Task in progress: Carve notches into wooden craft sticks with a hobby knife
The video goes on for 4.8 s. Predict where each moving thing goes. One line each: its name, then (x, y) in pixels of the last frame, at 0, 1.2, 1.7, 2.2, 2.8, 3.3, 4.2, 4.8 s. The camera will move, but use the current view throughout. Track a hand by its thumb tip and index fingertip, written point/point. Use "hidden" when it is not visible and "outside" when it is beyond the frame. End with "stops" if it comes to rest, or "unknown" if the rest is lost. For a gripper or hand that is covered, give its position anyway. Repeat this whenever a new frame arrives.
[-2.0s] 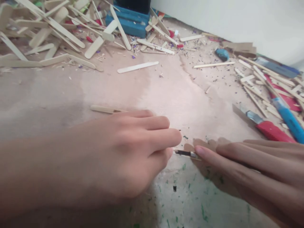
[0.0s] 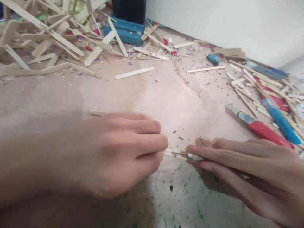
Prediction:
hobby knife with pale olive handle: (199, 158) (195, 159) (191, 159) (190, 159) (193, 163) (187, 159) (191, 157) (189, 157)
right hand: (211, 161)/(189, 153) (210, 161)/(185, 152) (211, 164)/(188, 157) (210, 170)/(186, 161) (214, 167)/(182, 150) (206, 189)/(185, 165) (222, 167)/(190, 153) (223, 177)/(189, 157)

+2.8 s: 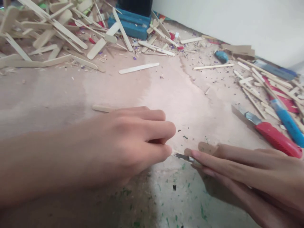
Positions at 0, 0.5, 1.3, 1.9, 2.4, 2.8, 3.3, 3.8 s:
hobby knife with pale olive handle: (198, 163) (191, 159) (196, 156) (193, 157) (196, 161) (194, 161) (192, 160) (197, 162)
notched wooden craft stick: (174, 153) (173, 153) (175, 154) (174, 155) (176, 158) (175, 157) (178, 160) (178, 160)
left hand: (159, 145)/(150, 167) (164, 142)/(156, 167) (162, 143)/(158, 162) (162, 144)/(150, 164) (166, 148)/(150, 168) (164, 147)/(149, 168) (167, 154)/(149, 170) (154, 150)/(150, 168)
right hand: (219, 168)/(188, 149) (210, 189)/(189, 165) (228, 169)/(195, 153) (228, 178)/(193, 157) (210, 171)/(185, 156) unknown

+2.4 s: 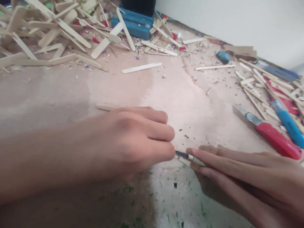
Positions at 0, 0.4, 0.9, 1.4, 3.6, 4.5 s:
hobby knife with pale olive handle: (197, 160) (195, 160) (193, 159) (198, 161) (218, 149) (272, 131)
notched wooden craft stick: (178, 156) (177, 156) (180, 158) (180, 158) (180, 153) (178, 142)
left hand: (169, 147)/(152, 166) (166, 145)/(151, 166) (169, 152)/(151, 168) (156, 148)/(152, 166) (159, 146)/(160, 163) (161, 138)/(162, 152)

